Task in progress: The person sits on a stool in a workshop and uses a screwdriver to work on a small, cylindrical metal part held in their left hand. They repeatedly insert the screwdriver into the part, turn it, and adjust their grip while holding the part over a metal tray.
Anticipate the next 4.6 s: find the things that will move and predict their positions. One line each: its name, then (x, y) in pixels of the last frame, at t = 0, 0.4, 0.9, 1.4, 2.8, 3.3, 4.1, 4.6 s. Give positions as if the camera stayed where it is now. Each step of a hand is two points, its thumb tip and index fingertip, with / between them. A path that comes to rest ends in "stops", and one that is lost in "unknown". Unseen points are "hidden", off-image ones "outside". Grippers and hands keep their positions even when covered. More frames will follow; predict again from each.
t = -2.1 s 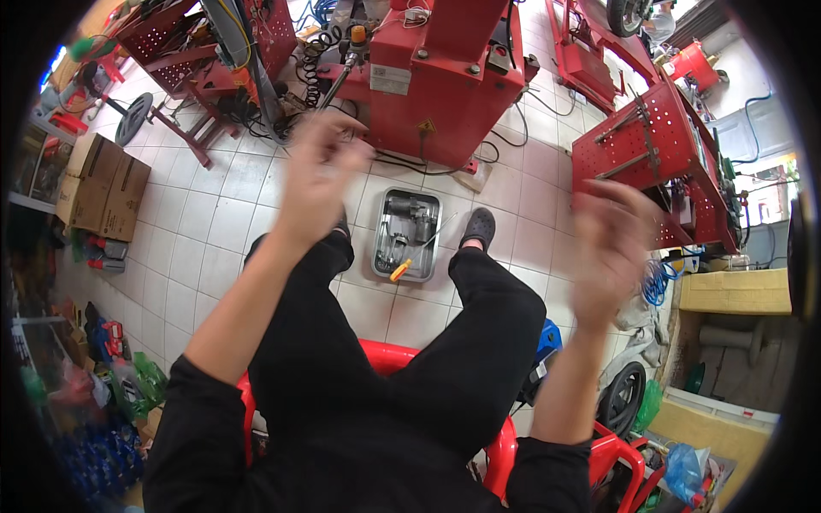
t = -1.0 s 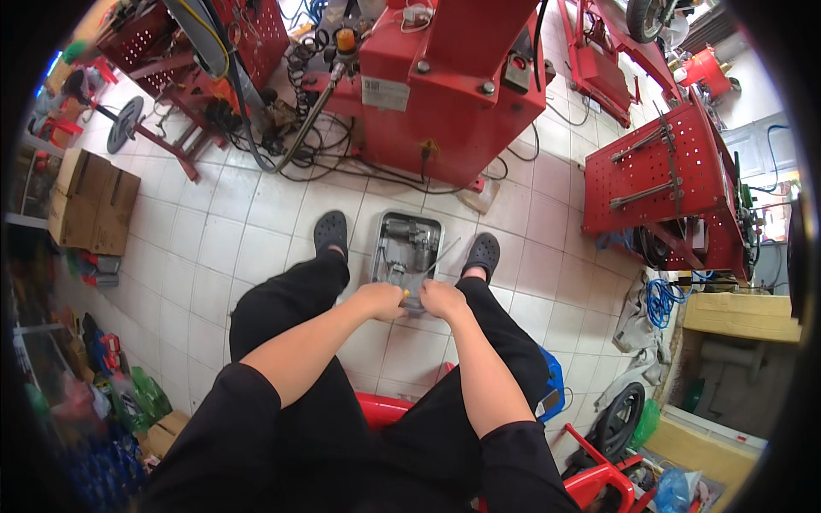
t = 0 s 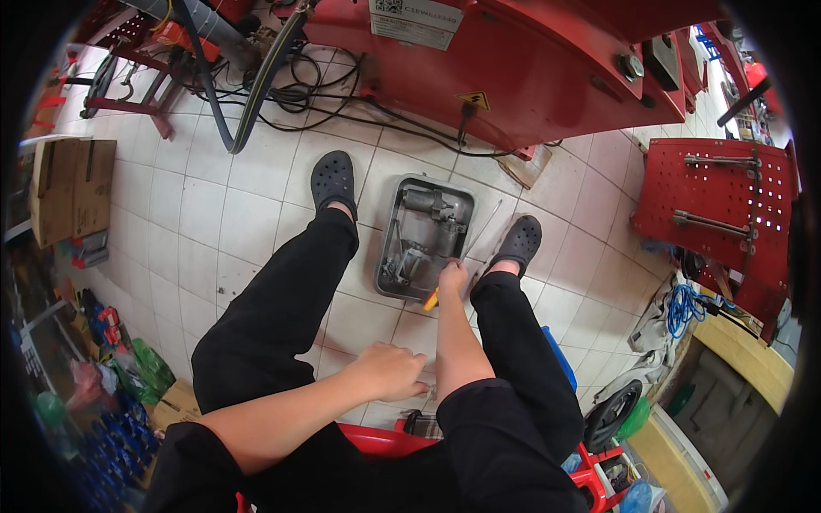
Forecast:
long screwdriver with yellow and red handle: (458, 263) (451, 261) (455, 271) (468, 368) (424, 468) (439, 497) (449, 508) (477, 480)
dark cylindrical starter motor: (450, 237) (448, 235) (448, 247) (437, 348) (312, 370) (292, 369) (306, 379) (321, 393)
left hand: (424, 389)/(411, 369) (429, 391)/(420, 371) (431, 375)/(423, 353) (438, 293)/(459, 295) (274, 314)/(336, 307) (255, 315)/(306, 308) (271, 333)/(320, 310) (301, 350)/(335, 319)
right hand: (453, 260)/(448, 260) (436, 245)/(451, 253) (440, 254)/(449, 271) (421, 346)/(436, 324) (442, 441)/(430, 421) (463, 475)/(465, 457) (479, 487)/(479, 467) (475, 432)/(483, 419)

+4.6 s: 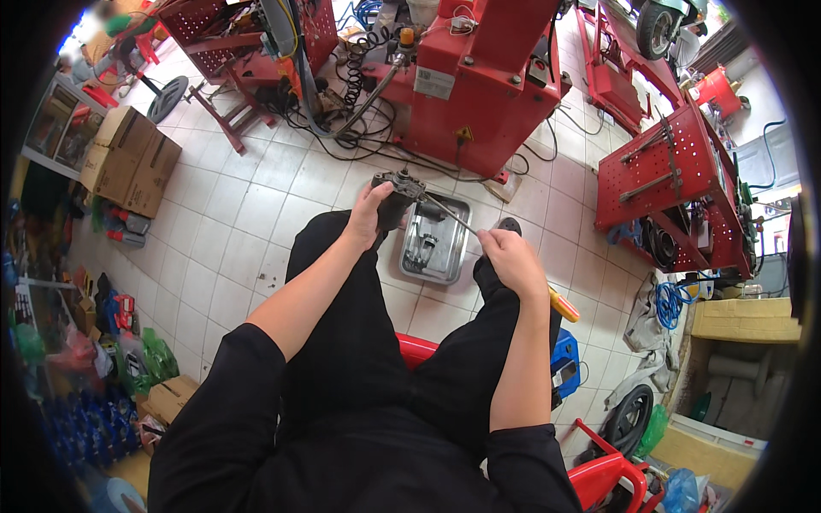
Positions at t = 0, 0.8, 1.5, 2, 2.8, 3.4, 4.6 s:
long screwdriver with yellow and red handle: (494, 249) (466, 270) (517, 337) (558, 296) (525, 280) (520, 280) (500, 243)
dark cylindrical starter motor: (395, 201) (404, 214) (428, 253) (427, 198) (436, 222) stops
left hand: (387, 183)/(401, 186) (411, 191)/(411, 201) (441, 231)/(442, 246) (407, 171)/(440, 189) (424, 192)/(451, 213) stops
right hand: (484, 232)/(490, 249) (463, 276)/(469, 277) (531, 381)/(549, 372) (595, 358)/(613, 344) (578, 340)/(608, 327) (571, 341)/(603, 328) (572, 286)/(636, 225)

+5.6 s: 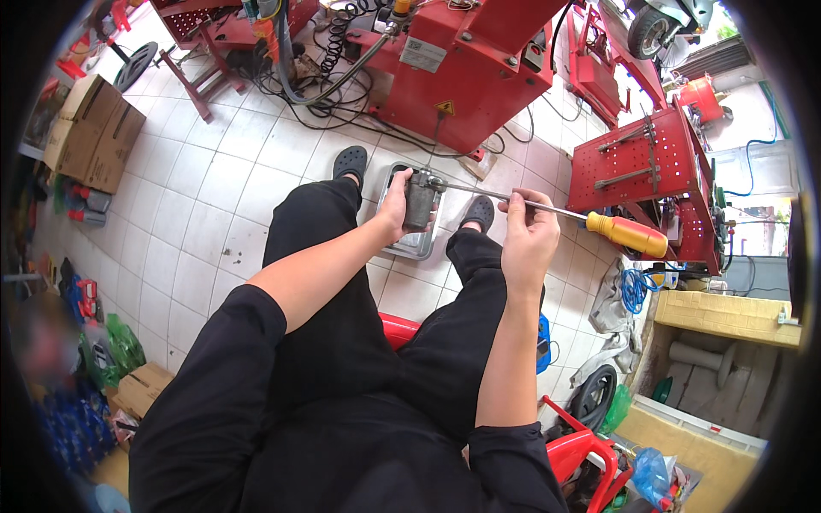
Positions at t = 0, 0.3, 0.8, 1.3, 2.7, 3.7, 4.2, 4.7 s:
long screwdriver with yellow and red handle: (552, 209) (551, 211) (550, 220) (548, 227) (553, 209) (504, 201) (461, 205) (451, 223)
dark cylindrical starter motor: (419, 200) (418, 200) (418, 198) (417, 197) hidden (412, 184) stops
right hand: (520, 192)/(515, 196) (517, 190)/(514, 206) (510, 195)/(509, 206) (507, 204)/(507, 215) (523, 194)/(521, 198) (491, 189)/(489, 196) (460, 192)/(460, 203) (451, 215)/(452, 218)

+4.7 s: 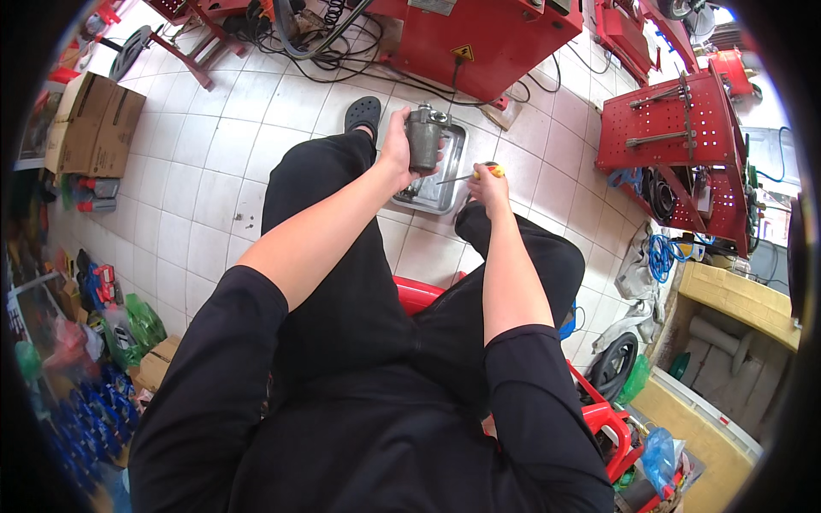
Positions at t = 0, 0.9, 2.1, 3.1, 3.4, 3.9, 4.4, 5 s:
long screwdriver with yellow and red handle: (475, 176) (466, 175) (446, 177) (438, 179) (437, 181) (440, 178) (452, 174) (444, 173)
dark cylindrical starter motor: (425, 139) (426, 137) (411, 121) stops
left hand: (406, 108)/(439, 131) (409, 107)/(440, 130) (385, 97)/(424, 111) stops
right hand: (475, 167)/(476, 171) (457, 174)/(463, 173) (436, 178)/(440, 172) (431, 181)/(432, 176) (429, 185)/(429, 179) (433, 180)/(433, 173) (447, 175)/(452, 169) (435, 178)/(439, 169)

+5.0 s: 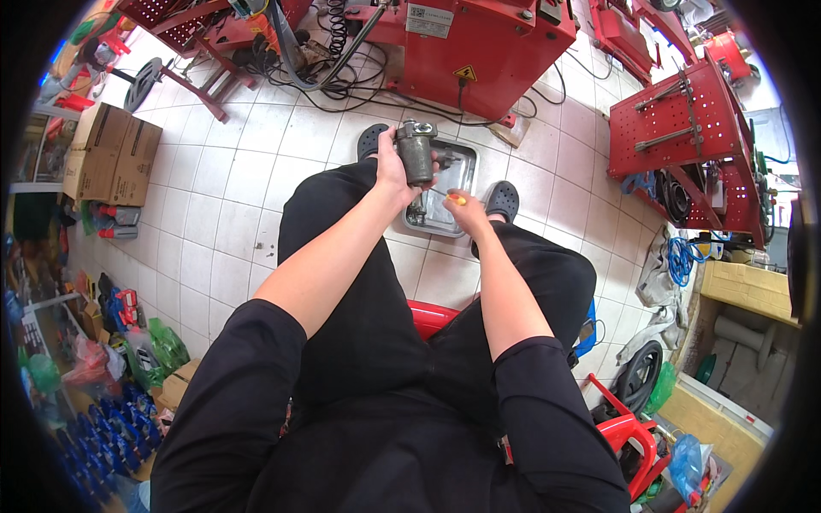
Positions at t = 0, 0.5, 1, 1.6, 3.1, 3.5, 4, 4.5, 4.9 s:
long screwdriver with yellow and red handle: (454, 196) (454, 197) (469, 199) (468, 201) (484, 204) (492, 201) (495, 199) (493, 197) (487, 198)
small silver metal housing part: (418, 206) (418, 206) (418, 206) (418, 206) (418, 206) (418, 206) (418, 206) (418, 206) (441, 206)
right hand: (446, 202)/(450, 193) (445, 203)/(450, 193) (463, 199)/(467, 193) (462, 201)/(467, 197) (481, 196)/(484, 202) (491, 191)/(491, 202) (499, 189)/(495, 203) (495, 186)/(494, 198) (486, 189)/(486, 199)

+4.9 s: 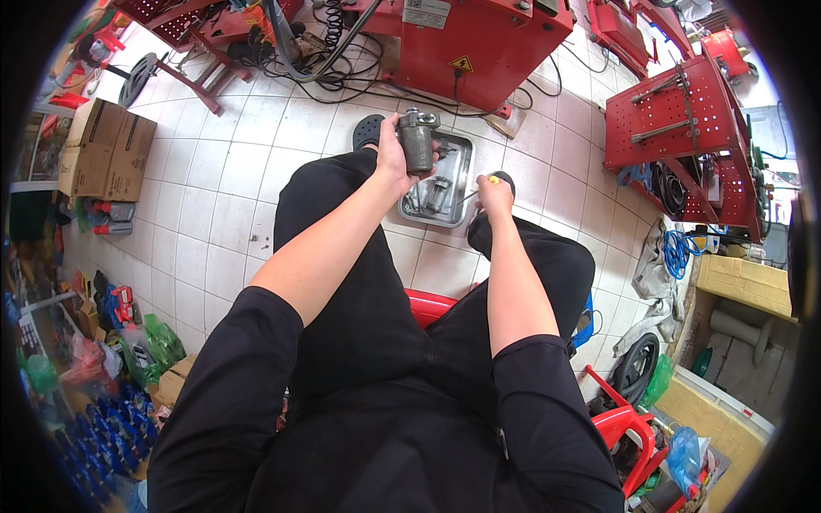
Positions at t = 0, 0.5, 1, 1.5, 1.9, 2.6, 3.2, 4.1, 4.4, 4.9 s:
long screwdriver with yellow and red handle: (484, 187) (476, 192) (478, 189) (465, 185) (454, 189) (446, 189) (442, 190) (455, 184) (534, 134) (595, 153)
small silver metal housing part: (437, 194) (431, 193) (435, 193) (431, 192) (424, 196) (421, 195) stops
right hand: (482, 178)/(482, 188) (474, 187)/(476, 190) (474, 186)/(476, 187) (460, 183)/(462, 184) (448, 191)/(454, 186) (441, 194)/(445, 184) (437, 196)/(442, 187) (448, 182)/(453, 183) (541, 110)/(543, 128) (662, 152)/(631, 149)

